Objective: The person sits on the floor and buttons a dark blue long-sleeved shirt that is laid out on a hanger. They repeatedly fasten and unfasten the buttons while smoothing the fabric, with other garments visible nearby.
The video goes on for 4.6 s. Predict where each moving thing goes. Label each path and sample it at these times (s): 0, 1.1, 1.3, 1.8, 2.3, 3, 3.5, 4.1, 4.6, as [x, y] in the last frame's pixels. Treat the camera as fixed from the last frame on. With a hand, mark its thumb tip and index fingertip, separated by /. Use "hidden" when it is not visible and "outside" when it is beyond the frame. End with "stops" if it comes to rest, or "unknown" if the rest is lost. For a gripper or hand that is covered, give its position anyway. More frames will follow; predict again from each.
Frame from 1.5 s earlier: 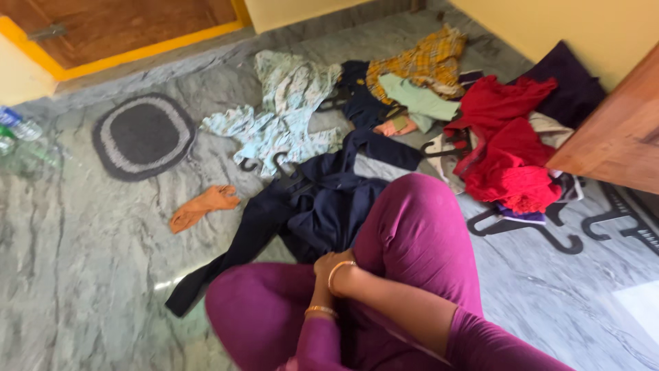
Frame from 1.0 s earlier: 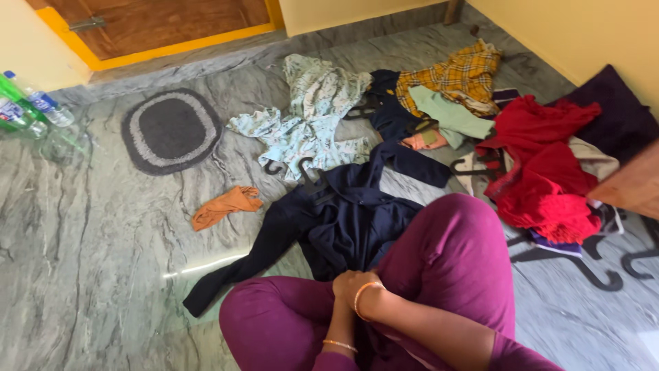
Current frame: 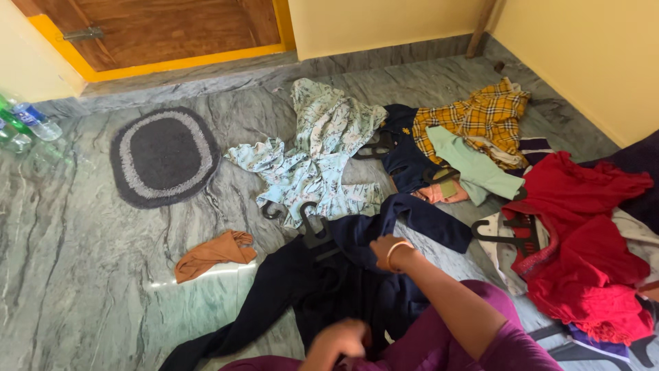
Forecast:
dark blue buttoned shirt on a hanger: [342, 286] [339, 288] [336, 292] [343, 279] [343, 272] [343, 265] [362, 305] [341, 244] [340, 249]
left hand: [363, 348]/[372, 340] [295, 281]/[272, 273] [289, 272]/[276, 268] [273, 262]/[265, 260] [263, 262]/[255, 263] [261, 253]/[258, 251] [285, 316]/[288, 303] [312, 262]/[291, 241] [317, 308]/[310, 279]
right hand: [379, 264]/[377, 252] [380, 298]/[384, 287] [371, 294]/[378, 286] [370, 243]/[374, 211] [367, 241]/[369, 211] [366, 240]/[373, 202] [425, 260]/[420, 247] [378, 209]/[381, 198] [409, 276]/[417, 268]

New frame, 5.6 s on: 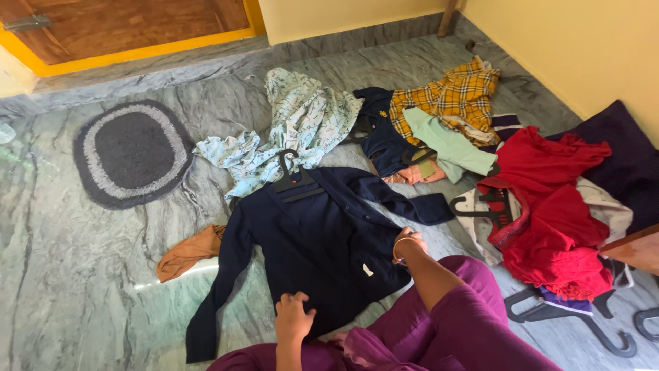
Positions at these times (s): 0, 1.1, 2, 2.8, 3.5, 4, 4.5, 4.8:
left hand: [316, 311]/[306, 297] [284, 338]/[280, 328] [327, 308]/[324, 295] [332, 313]/[326, 311] [336, 323]/[331, 318] [287, 297]/[286, 298] [297, 317]/[284, 314] [296, 318]/[288, 306]
right hand: [397, 244]/[408, 236] [374, 302]/[361, 303] [347, 295]/[344, 278] outside/[320, 350] outside/[331, 370] [352, 313]/[353, 303] [379, 268]/[394, 266] [371, 269]/[379, 263]

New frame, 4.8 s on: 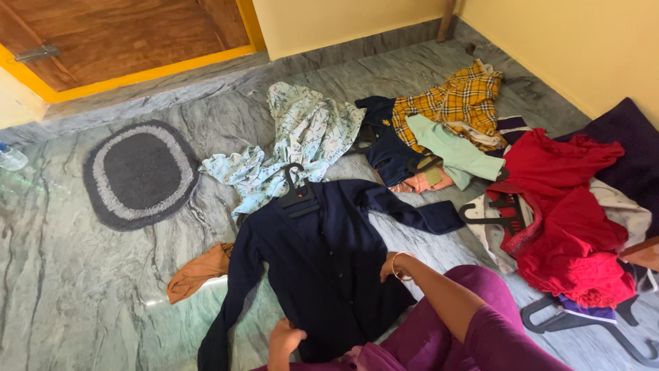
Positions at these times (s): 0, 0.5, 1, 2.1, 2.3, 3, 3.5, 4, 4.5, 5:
left hand: [306, 333]/[297, 320] [287, 334]/[277, 303] [354, 349]/[348, 314] [335, 288]/[324, 269] [324, 277]/[316, 266] [308, 272]/[302, 266] [314, 270]/[309, 264] stops
right hand: [380, 280]/[388, 274] [386, 286]/[386, 263] [366, 305]/[350, 297] [332, 270]/[327, 261] [331, 266]/[330, 260] [323, 261]/[320, 256] stops

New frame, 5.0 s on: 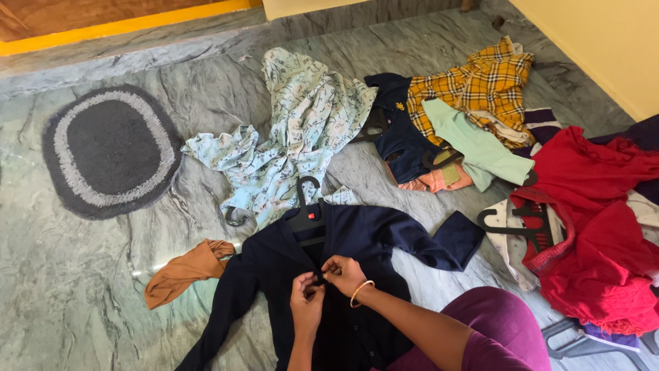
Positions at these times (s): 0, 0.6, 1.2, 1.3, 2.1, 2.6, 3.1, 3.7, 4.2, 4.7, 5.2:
left hand: [323, 286]/[314, 273] [329, 288]/[319, 272] [332, 292]/[318, 267] [331, 293]/[320, 268] [334, 294]/[322, 269] [327, 288]/[319, 269] [316, 280]/[314, 275] [321, 282]/[314, 275] [317, 281]/[304, 266] [339, 327]/[336, 304] [346, 322]/[335, 312]
right hand: [325, 276]/[325, 270] [325, 274]/[327, 271] [322, 280]/[326, 266] [321, 283]/[328, 269] [333, 273]/[336, 262] [329, 273]/[335, 264] [324, 277]/[330, 266] [324, 276]/[330, 266] [324, 269]/[331, 259] [377, 306]/[380, 305] [349, 302]/[343, 298]

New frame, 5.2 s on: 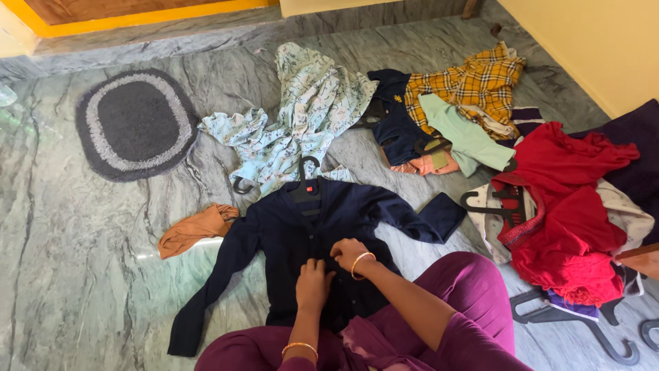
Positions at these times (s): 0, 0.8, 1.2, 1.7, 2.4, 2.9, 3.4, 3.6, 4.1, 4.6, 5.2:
dark blue buttoned shirt on a hanger: [321, 253] [319, 256] [320, 254] [319, 254] [319, 255] [317, 256] [316, 263] [321, 266] [302, 211] [294, 206] [294, 206]
left hand: [333, 274]/[324, 266] [310, 266]/[310, 258] [317, 264]/[315, 251] [322, 267]/[314, 243] [320, 258]/[316, 249] [322, 263]/[314, 264] [312, 272]/[309, 264] [270, 253]/[262, 243] [192, 207]/[154, 194] [320, 326]/[307, 300] [380, 351]/[380, 346]
right hand: [337, 258]/[332, 255] [323, 261]/[321, 256] [323, 260]/[323, 255] [322, 252]/[325, 252] [326, 256]/[332, 243] [324, 262]/[325, 252] [347, 224]/[361, 190] [348, 217]/[354, 202] [358, 139]/[367, 114] [405, 276]/[404, 249] outside/[377, 351]

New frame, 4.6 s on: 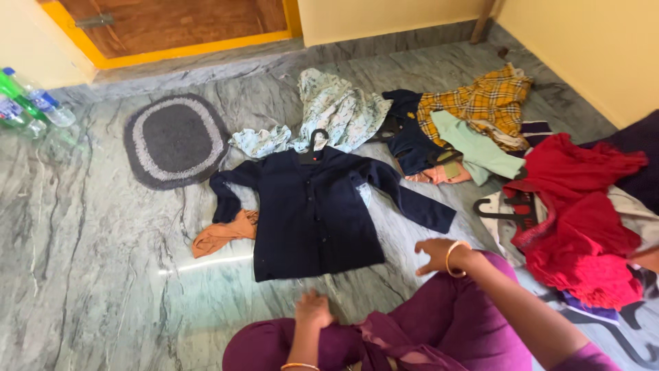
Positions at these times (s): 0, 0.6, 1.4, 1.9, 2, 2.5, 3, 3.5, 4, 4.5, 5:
dark blue buttoned shirt on a hanger: [314, 214] [314, 214] [314, 214] [309, 218] [313, 228] [313, 234] stops
left hand: [336, 321]/[324, 298] [393, 343]/[393, 340] [329, 286]/[323, 279] [309, 286]/[295, 267] [314, 295]/[297, 282] [320, 255]/[318, 241] [316, 245]/[311, 242] [305, 239]/[303, 235] [306, 240]/[304, 230] [307, 240]/[305, 230] [312, 235]/[309, 226]
right hand: [416, 271]/[415, 247] [395, 362]/[389, 325] [376, 290]/[365, 268] [379, 286]/[362, 263] [382, 291]/[370, 277] [335, 257]/[328, 252] [327, 243]/[322, 234] [322, 238]/[323, 236] stops

